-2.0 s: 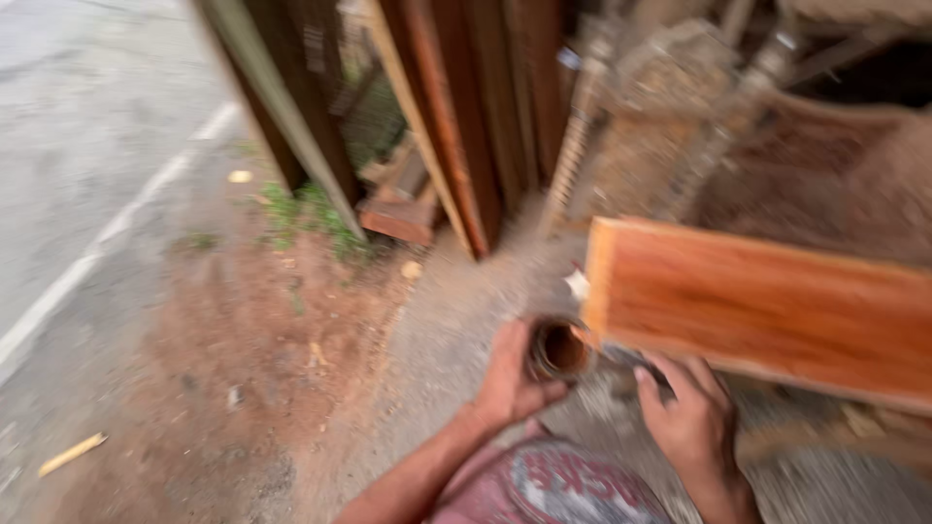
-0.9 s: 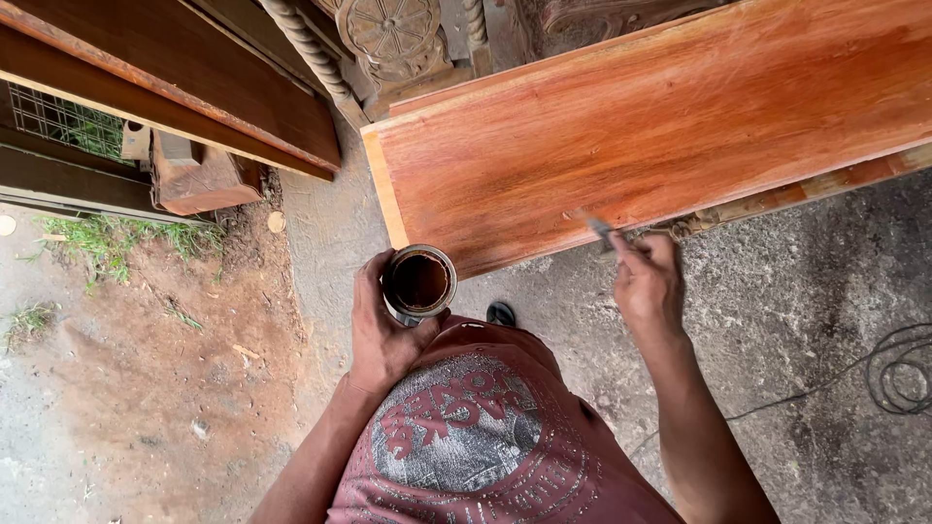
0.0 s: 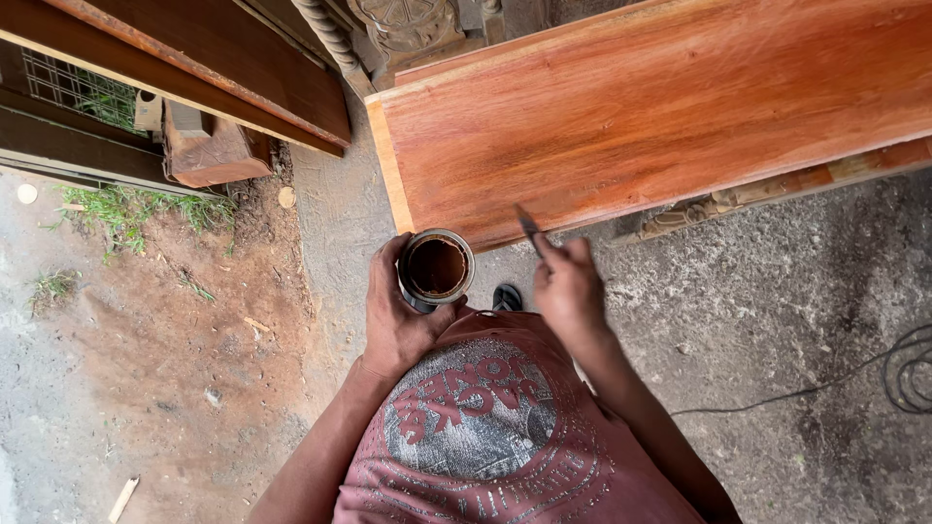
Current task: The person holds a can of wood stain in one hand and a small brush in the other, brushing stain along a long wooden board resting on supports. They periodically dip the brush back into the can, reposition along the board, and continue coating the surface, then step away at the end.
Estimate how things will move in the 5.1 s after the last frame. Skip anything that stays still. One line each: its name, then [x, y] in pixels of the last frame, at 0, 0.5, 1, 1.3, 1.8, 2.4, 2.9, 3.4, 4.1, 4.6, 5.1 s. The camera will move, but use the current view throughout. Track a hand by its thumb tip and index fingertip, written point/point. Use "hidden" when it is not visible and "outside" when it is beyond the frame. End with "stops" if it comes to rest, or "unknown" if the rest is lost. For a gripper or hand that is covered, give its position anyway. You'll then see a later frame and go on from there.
small open metal can of stain: [435, 268] [439, 266] [435, 266] [443, 262] [452, 259] [458, 258] [445, 255] [447, 255] [397, 262] [383, 250] [617, 267]
small blade-like stain brush: [533, 233] [507, 240] [517, 235] [496, 244] [603, 215] [546, 240] [657, 185] [642, 187] [487, 249] [576, 298] [753, 376]
left hand: [459, 303]/[406, 237] [462, 299]/[408, 233] [460, 299]/[404, 232] [466, 295]/[411, 228] [474, 292]/[422, 224] [478, 293]/[428, 221] [468, 290]/[413, 221] [471, 289]/[417, 222] [415, 293]/[373, 234] [399, 282]/[363, 216] [619, 304]/[615, 219]
right hand: [544, 263]/[543, 224] [530, 272]/[517, 228] [528, 265]/[521, 231] [517, 274]/[509, 252] [604, 246]/[605, 209] [574, 265]/[558, 236] [657, 217]/[655, 175] [647, 224]/[652, 181] [515, 273]/[494, 245] [581, 336]/[584, 308] [747, 404]/[758, 374]

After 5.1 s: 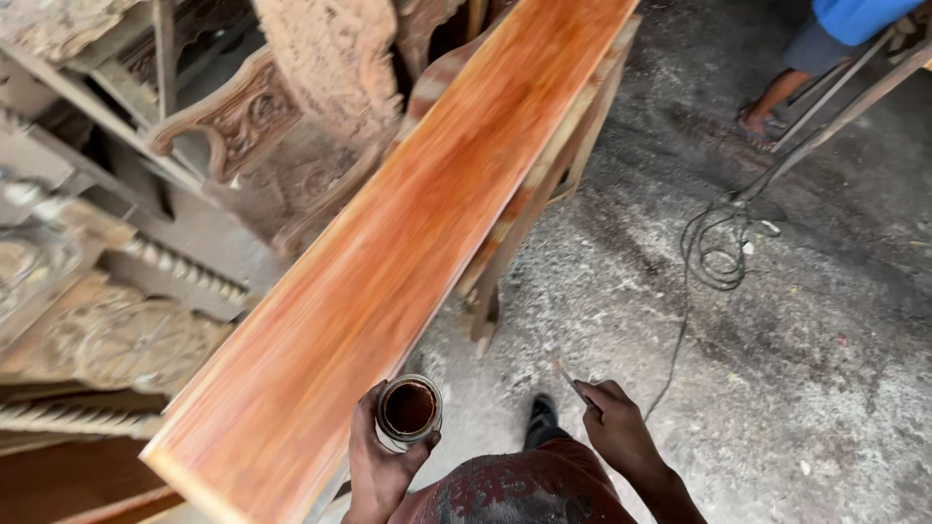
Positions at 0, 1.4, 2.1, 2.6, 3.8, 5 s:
small open metal can of stain: [409, 410] [548, 100] [579, 92] [560, 110] [563, 85] [545, 110]
small blade-like stain brush: [575, 386] [622, 75] [606, 61] [597, 78] [593, 75] [597, 91]
left hand: [433, 433]/[380, 382] [572, 104]/[525, 94] [598, 91]/[557, 95] [581, 110]/[532, 111] [578, 102]/[538, 74] [565, 121]/[521, 102]
right hand: [590, 407]/[577, 381] [643, 84]/[635, 71] [627, 74]/[614, 57] [621, 84]/[605, 75] [612, 65]/[600, 58] [614, 101]/[602, 90]

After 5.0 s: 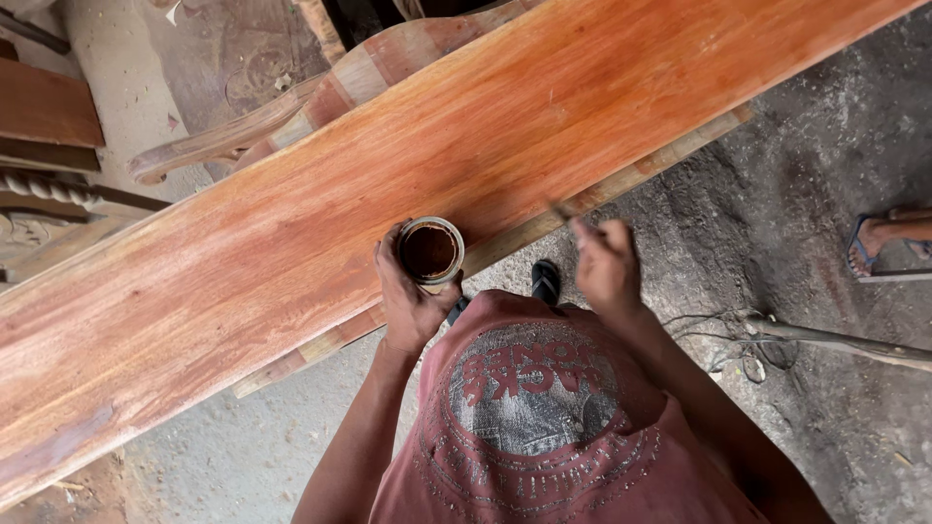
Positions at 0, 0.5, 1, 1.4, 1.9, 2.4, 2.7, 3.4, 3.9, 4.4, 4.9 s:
small open metal can of stain: [430, 250] [430, 252] [428, 251] [430, 252] [448, 246] [666, 150] [703, 120] [727, 106] [761, 89] [788, 103] [870, 50]
small blade-like stain brush: [569, 220] [592, 209] [614, 197] [567, 231] [682, 158] [794, 65] [735, 121] outside [820, 88] [838, 80] [875, 36]
left hand: [452, 277]/[397, 226] [453, 273]/[395, 227] [454, 271]/[394, 228] [457, 271]/[398, 225] [477, 261]/[416, 219] [687, 179]/[634, 123] [722, 148]/[682, 84] [742, 134]/[709, 69] [762, 123]/[755, 46] [778, 149]/[773, 64] [881, 73]/[846, 27]
right hand: [581, 248]/[576, 224] [603, 236]/[596, 212] [618, 234]/[613, 192] [587, 246]/[571, 228] [698, 186]/[694, 169] [809, 107]/[800, 66] [764, 137]/[755, 121] outside [863, 88]/[855, 72] [865, 88]/[854, 66] [906, 24]/[896, 9]

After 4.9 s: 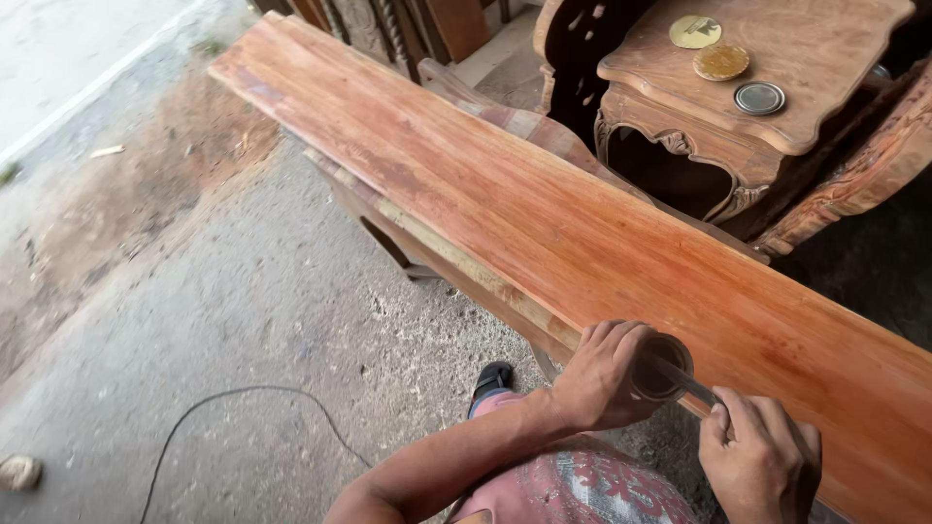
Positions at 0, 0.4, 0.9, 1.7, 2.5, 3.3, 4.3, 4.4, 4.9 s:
small open metal can of stain: [658, 367] [727, 418] [818, 431] [719, 379] [670, 357] [671, 359] [707, 368] [702, 366] [718, 373]
small blade-like stain brush: [693, 387] [767, 451] outside outside [782, 474] [730, 419] [729, 371] [728, 374] [727, 384]
left hand: [659, 400]/[650, 325] [727, 448]/[720, 375] [798, 462]/[832, 383] [721, 414]/[718, 341] [669, 394]/[674, 324] [658, 394]/[671, 323] [687, 398]/[720, 325] [682, 397]/[716, 324] [700, 402]/[731, 329]
right hand: [717, 406]/[718, 388] [792, 476]/[803, 459] outside outside [781, 516]/[796, 497] [711, 455]/[726, 431] [735, 399]/[739, 369] [725, 389]/[727, 363] [741, 402]/[741, 386]

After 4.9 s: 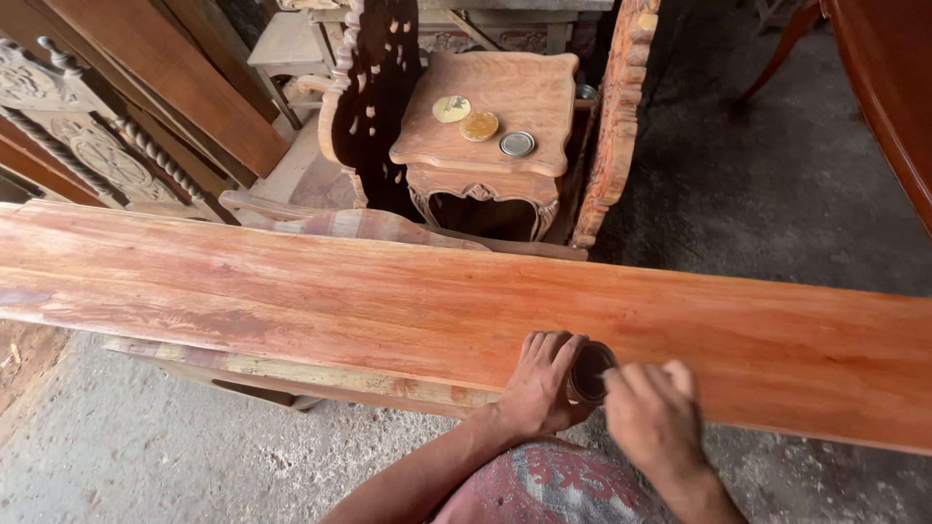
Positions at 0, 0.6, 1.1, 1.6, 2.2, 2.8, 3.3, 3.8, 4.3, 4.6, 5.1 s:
small open metal can of stain: [591, 371] [611, 357] [614, 355] [608, 352] [607, 351] [583, 361] [575, 365] [570, 369] [586, 371] [576, 389] [600, 430]
small blade-like stain brush: [601, 377] [652, 397] [755, 437] [771, 433] [670, 418] [650, 371] [637, 388] [638, 382] [635, 378] [587, 388] [628, 452]
left hand: [593, 402]/[581, 332] [613, 391]/[601, 317] [615, 384]/[602, 315] [619, 381]/[595, 317] [619, 382]/[596, 316] [597, 392]/[572, 329] [593, 394]/[562, 330] [575, 403]/[560, 335] [590, 416]/[571, 332] [574, 421]/[572, 347] [606, 463]/[601, 385]
right hand: [618, 386]/[611, 374] [677, 421]/[688, 406] [768, 467]/[775, 457] [776, 469]/[782, 447] [694, 449]/[692, 425] [650, 404]/[652, 384] [648, 415]/[649, 395] [651, 411]/[649, 393] [686, 405]/[673, 378] [601, 415]/[598, 387] [661, 473]/[663, 458]

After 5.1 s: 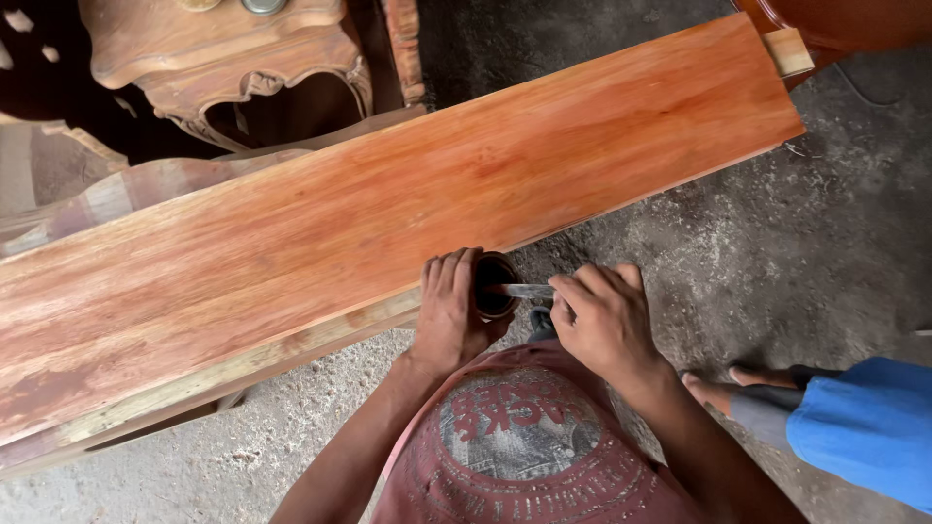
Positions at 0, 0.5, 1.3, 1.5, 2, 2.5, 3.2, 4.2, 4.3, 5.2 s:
small open metal can of stain: [492, 285] [611, 211] [557, 184] [561, 182] [570, 187] [571, 185] [566, 184] hidden hidden hidden
small blade-like stain brush: [524, 291] [694, 218] [629, 209] [647, 191] [612, 179] [623, 194] [646, 190] [639, 203] [639, 205] [629, 204]
left hand: [510, 310]/[475, 243] [631, 239]/[591, 177] [586, 194]/[531, 151] [589, 184]/[543, 152] [591, 185]/[561, 168] [595, 184]/[559, 166] [593, 186]/[552, 170] [608, 187]/[568, 177] stops
right hand: [557, 294]/[555, 280] [720, 231]/[717, 222] [654, 226]/[647, 208] [665, 225]/[660, 204] [639, 199]/[628, 184] [649, 205]/[637, 195] [670, 205]/[660, 191] [659, 224]/[652, 211] [658, 225]/[651, 210] [649, 223]/[642, 210]

